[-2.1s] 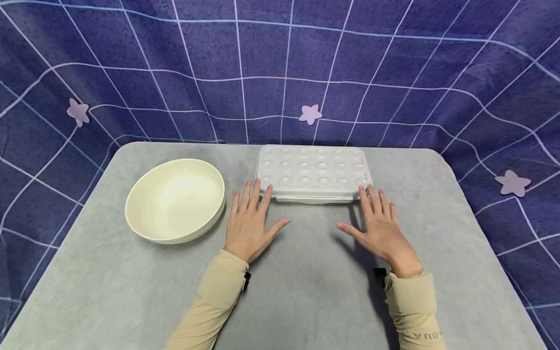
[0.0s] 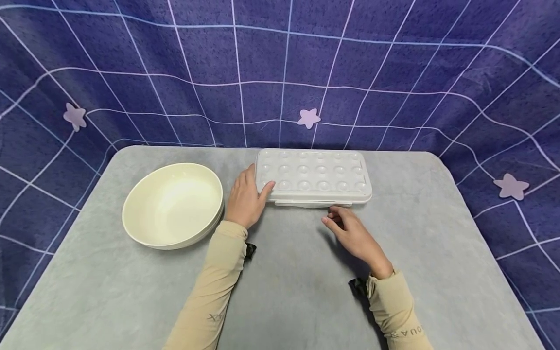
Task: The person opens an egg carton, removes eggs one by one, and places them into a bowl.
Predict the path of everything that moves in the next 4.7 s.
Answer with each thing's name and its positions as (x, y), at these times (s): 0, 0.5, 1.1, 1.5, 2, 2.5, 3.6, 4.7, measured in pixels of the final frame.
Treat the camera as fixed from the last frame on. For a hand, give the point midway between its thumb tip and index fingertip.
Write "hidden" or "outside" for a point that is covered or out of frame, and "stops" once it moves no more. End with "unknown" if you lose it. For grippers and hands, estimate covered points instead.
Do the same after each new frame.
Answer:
right hand: (320, 214) (315, 212) (309, 210) (306, 207) stops

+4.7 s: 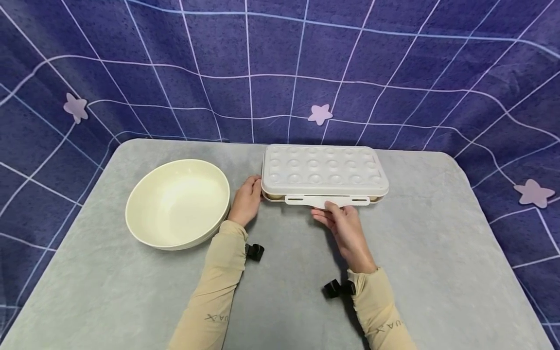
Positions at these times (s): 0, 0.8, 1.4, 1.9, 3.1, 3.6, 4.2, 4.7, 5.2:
white plastic egg carton lid: (325, 170) (328, 158) (329, 141) (327, 130) (323, 120) stops
right hand: (319, 204) (323, 178) (326, 147) (323, 129) (323, 100) (325, 96) (329, 116) (322, 144) (306, 159)

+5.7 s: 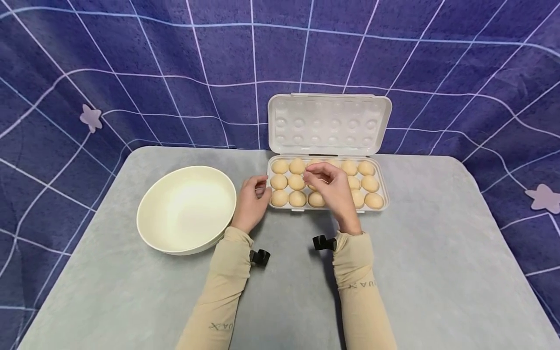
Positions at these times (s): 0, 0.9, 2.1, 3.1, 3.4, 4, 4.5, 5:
brown egg: (279, 198) (279, 198) (277, 198) (276, 198) (278, 196) (278, 191) (262, 189) (237, 189)
left hand: (261, 182) (186, 172) (123, 198) (138, 205) stops
right hand: (298, 172) (281, 184) (270, 197) (269, 197) (271, 194) (271, 189) (255, 189) (229, 189)

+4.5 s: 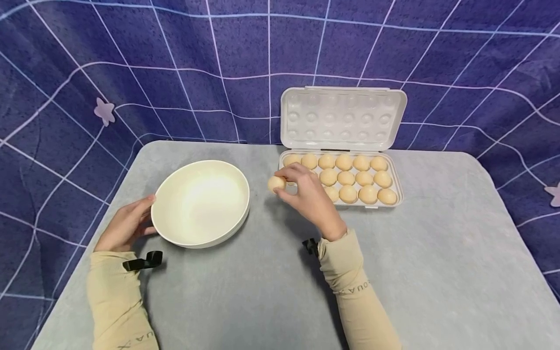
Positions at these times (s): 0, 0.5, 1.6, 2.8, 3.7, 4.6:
brown egg: (277, 184) (251, 183) (224, 203) (230, 209) stops
right hand: (269, 183) (244, 183) (216, 205) (226, 192) (281, 170) (283, 178)

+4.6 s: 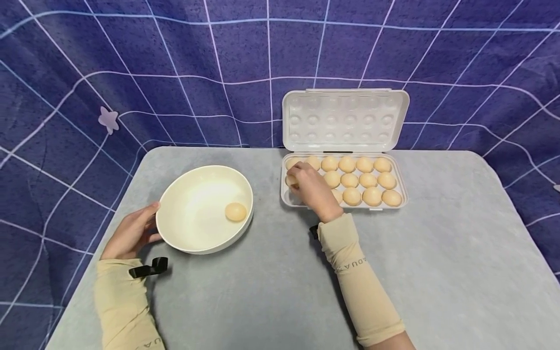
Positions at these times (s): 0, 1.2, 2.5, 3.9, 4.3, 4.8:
brown egg: (292, 180) (267, 177) (232, 198) (235, 211) (229, 222) (229, 222)
right hand: (285, 181) (259, 175) (228, 200) (225, 202) (235, 185) (267, 167)

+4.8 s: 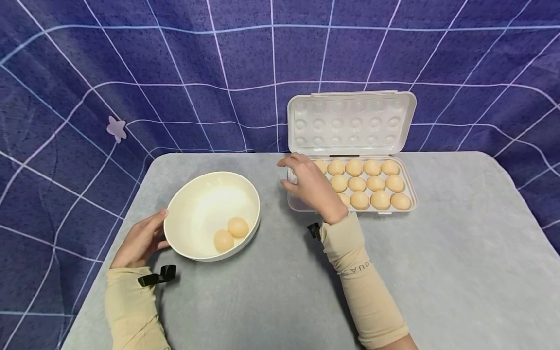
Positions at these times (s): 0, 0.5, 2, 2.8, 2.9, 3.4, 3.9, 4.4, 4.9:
brown egg: (301, 169) (301, 169) (298, 169) (298, 169) (299, 169) (297, 163) (285, 165) (267, 177) (254, 188)
right hand: (273, 172) (288, 168) (294, 168) (293, 169) (293, 168) (291, 163) (279, 166) (260, 177) (246, 190)

